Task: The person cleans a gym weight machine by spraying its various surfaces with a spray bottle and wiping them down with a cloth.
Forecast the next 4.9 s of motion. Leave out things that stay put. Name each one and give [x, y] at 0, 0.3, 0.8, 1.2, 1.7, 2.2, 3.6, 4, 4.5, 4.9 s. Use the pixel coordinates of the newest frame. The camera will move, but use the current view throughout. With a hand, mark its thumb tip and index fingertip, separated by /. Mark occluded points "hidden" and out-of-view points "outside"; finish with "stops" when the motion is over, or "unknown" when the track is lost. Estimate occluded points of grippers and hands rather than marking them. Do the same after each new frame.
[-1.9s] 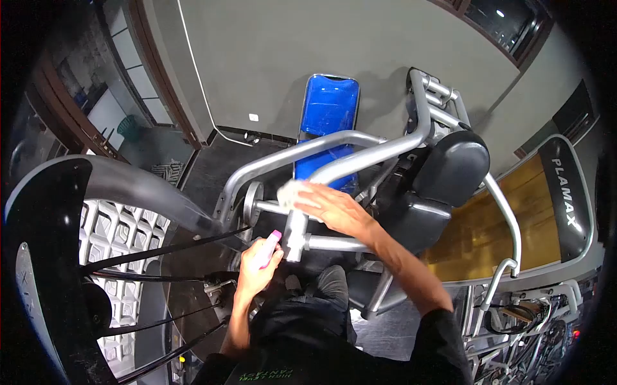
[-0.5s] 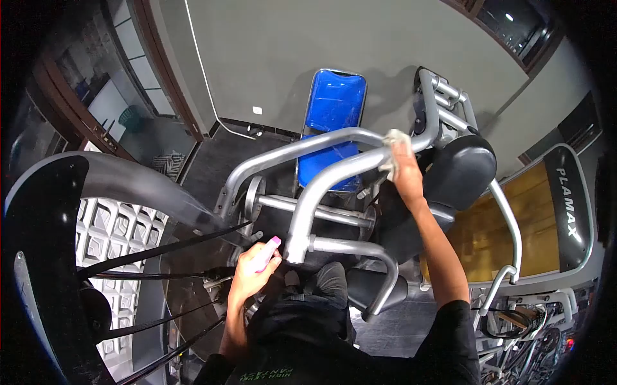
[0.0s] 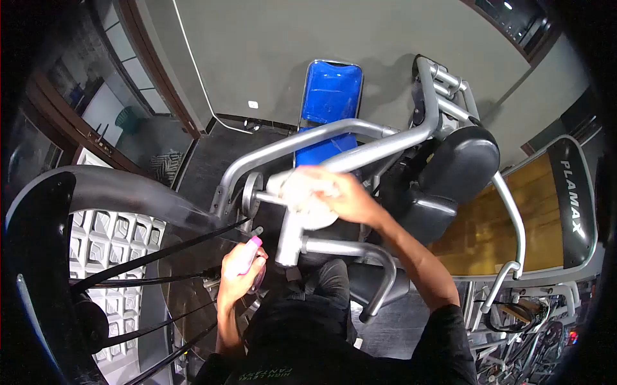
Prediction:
pink and white spray bottle: [248, 258] [245, 255] [241, 257] [243, 259] [254, 252] [252, 252] [243, 251] [254, 257] [298, 280] [359, 287]
off-white cleaning cloth: [304, 199] [355, 152] [334, 158] [336, 164] [314, 172] [354, 152] [364, 231] [331, 236] [382, 247] [399, 271]
left hand: [264, 260]/[262, 252] [258, 257]/[257, 251] [254, 257]/[252, 253] [257, 258]/[254, 253] [268, 253]/[266, 248] [266, 252]/[264, 246] [256, 248]/[253, 242] [273, 256]/[266, 249] [321, 276]/[315, 269] [376, 285]/[373, 278]
right hand: [321, 193]/[307, 169] [365, 174]/[348, 157] [341, 178]/[330, 157] [363, 171]/[343, 159] [328, 191]/[307, 179] [359, 177]/[339, 156] [366, 229]/[352, 224] [338, 242]/[323, 230] [394, 262]/[385, 245] [405, 290]/[402, 272]

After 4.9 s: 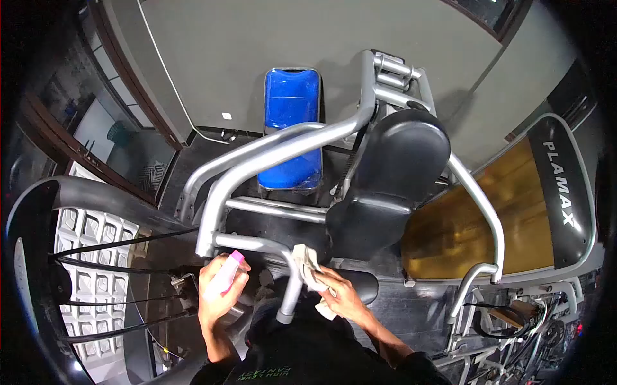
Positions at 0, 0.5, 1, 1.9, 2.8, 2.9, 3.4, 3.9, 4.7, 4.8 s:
pink and white spray bottle: [227, 273] [262, 258] [284, 170] [289, 174] [297, 182] [297, 182] [301, 182] [305, 183] [330, 266] [338, 271]
off-white cleaning cloth: [310, 270] [355, 240] [333, 118] [355, 91] [307, 137] [314, 177] [324, 134] [325, 256] [366, 303] [364, 307]
left hand: [248, 275]/[243, 268] [273, 251]/[268, 240] [298, 164]/[295, 159] [300, 171]/[297, 165] [301, 175]/[303, 166] [302, 174]/[303, 166] [304, 177]/[307, 170] [309, 181]/[310, 177] [347, 259]/[343, 258] [355, 266]/[350, 265]
right hand: [319, 291]/[313, 272] [364, 242]/[360, 231] [342, 137]/[329, 121] [360, 101]/[357, 100] [322, 163]/[304, 148] [324, 176]/[305, 164] [338, 157]/[322, 143] [333, 249]/[330, 248] [379, 306]/[370, 302] [376, 310]/[367, 305]

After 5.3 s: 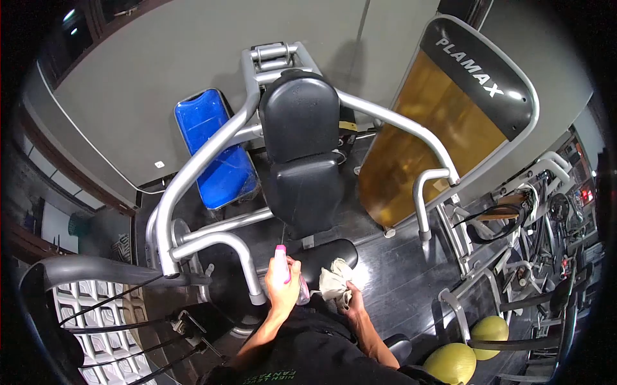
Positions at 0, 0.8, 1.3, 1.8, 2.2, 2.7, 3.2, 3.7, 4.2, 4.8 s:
pink and white spray bottle: [284, 271] [316, 274] [317, 244] [280, 208] [260, 200] [255, 189] stops
off-white cleaning cloth: [335, 283] [371, 267] [367, 246] [345, 188] [296, 93] [315, 85] [316, 70] [263, 101] [315, 150] [312, 140]
left hand: [297, 260]/[291, 264] [321, 260]/[313, 258] [326, 234]/[321, 233] [295, 203]/[287, 201] [274, 195]/[269, 193] [271, 186]/[265, 182] [270, 185]/[264, 180] [270, 189]/[264, 184] [270, 188]/[266, 183] [267, 186]/[260, 183]
right hand: [347, 282]/[338, 279] [381, 262]/[371, 262] [380, 245]/[369, 245] [352, 184]/[345, 181] [296, 114]/[289, 91] [321, 107]/[317, 81] [327, 76]/[319, 64] [270, 115]/[256, 113] [323, 167]/[316, 150] [314, 157]/[305, 140]

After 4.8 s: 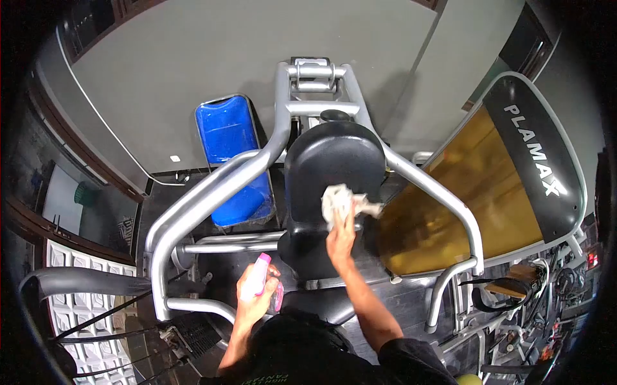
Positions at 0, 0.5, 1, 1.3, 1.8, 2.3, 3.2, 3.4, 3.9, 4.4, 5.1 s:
pink and white spray bottle: [260, 278] [257, 277] [255, 276] [252, 276] [255, 271] [262, 273] [237, 278] [240, 283] [255, 298] [306, 319] [356, 308]
off-white cleaning cloth: [342, 205] [383, 219] [283, 234] [345, 199] [329, 173] [340, 202] [289, 204] [264, 208] [340, 126] [377, 192] [391, 152]
left hand: [278, 280]/[270, 268] [274, 277]/[270, 270] [272, 275]/[267, 266] [268, 276]/[263, 272] [272, 271]/[267, 265] [281, 273]/[274, 265] [258, 276]/[250, 269] [259, 283]/[253, 275] [276, 299]/[267, 288] [326, 318]/[317, 310] [378, 309]/[370, 299]
right hand: [339, 225]/[335, 205] [387, 224]/[400, 218] [295, 250]/[281, 233] [360, 209]/[370, 195] [322, 197]/[308, 189] [356, 203]/[359, 189] [282, 224]/[282, 223] [271, 193]/[250, 193] [367, 121]/[344, 111] [382, 195]/[382, 181] [396, 159]/[401, 141]

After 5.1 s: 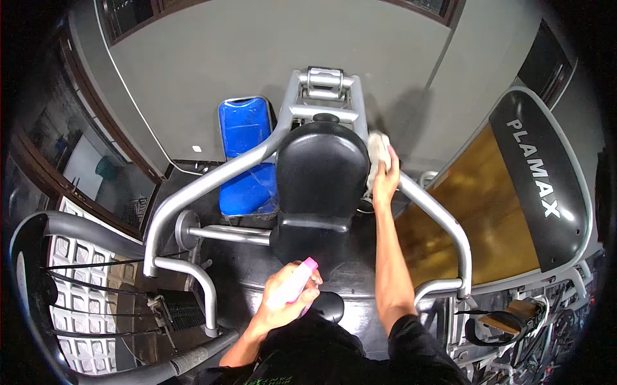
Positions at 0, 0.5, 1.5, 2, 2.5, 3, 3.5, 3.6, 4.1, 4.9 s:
pink and white spray bottle: [298, 283] [294, 260] [269, 283] [268, 282] [260, 288] [249, 288] stops
off-white cleaning cloth: [377, 156] [324, 125] [366, 138] [317, 213] [344, 158] [306, 216] [343, 136] [325, 147] [303, 215] [319, 159]
left hand: [319, 290]/[314, 279] [310, 261]/[308, 253] [283, 283]/[279, 278] [283, 283]/[278, 278] [274, 285]/[270, 282] [263, 285]/[259, 282] [263, 288]/[258, 284] stops
right hand: [381, 163]/[388, 147] [319, 137]/[308, 122] [372, 152]/[390, 134] [327, 229]/[317, 214] [355, 174]/[363, 154] [312, 229]/[298, 219] [353, 151]/[355, 127] [333, 162]/[316, 147] [314, 216]/[312, 201] [335, 175]/[323, 156]

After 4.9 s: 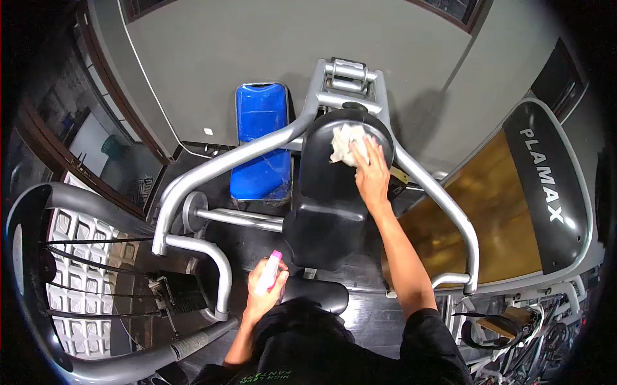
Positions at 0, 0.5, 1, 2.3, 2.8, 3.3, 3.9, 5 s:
pink and white spray bottle: [270, 273] [268, 267] [271, 252] [274, 267] [289, 269] [292, 279] [261, 283] [247, 282]
off-white cleaning cloth: [349, 144] [360, 109] [351, 97] [321, 130] [392, 157] [368, 226] [326, 247] [297, 206]
left hand: [287, 273]/[281, 267] [285, 268]/[281, 260] [286, 251]/[282, 245] [292, 266]/[286, 260] [306, 269]/[301, 264] [307, 279]/[303, 275] [275, 281]/[271, 277] [261, 284]/[259, 278]
right hand: [363, 162]/[354, 142] [367, 116]/[377, 99] [354, 97]/[361, 88] [290, 148]/[292, 146] [393, 163]/[398, 143] [377, 219]/[386, 216] [331, 259]/[327, 248] [304, 221]/[294, 206]

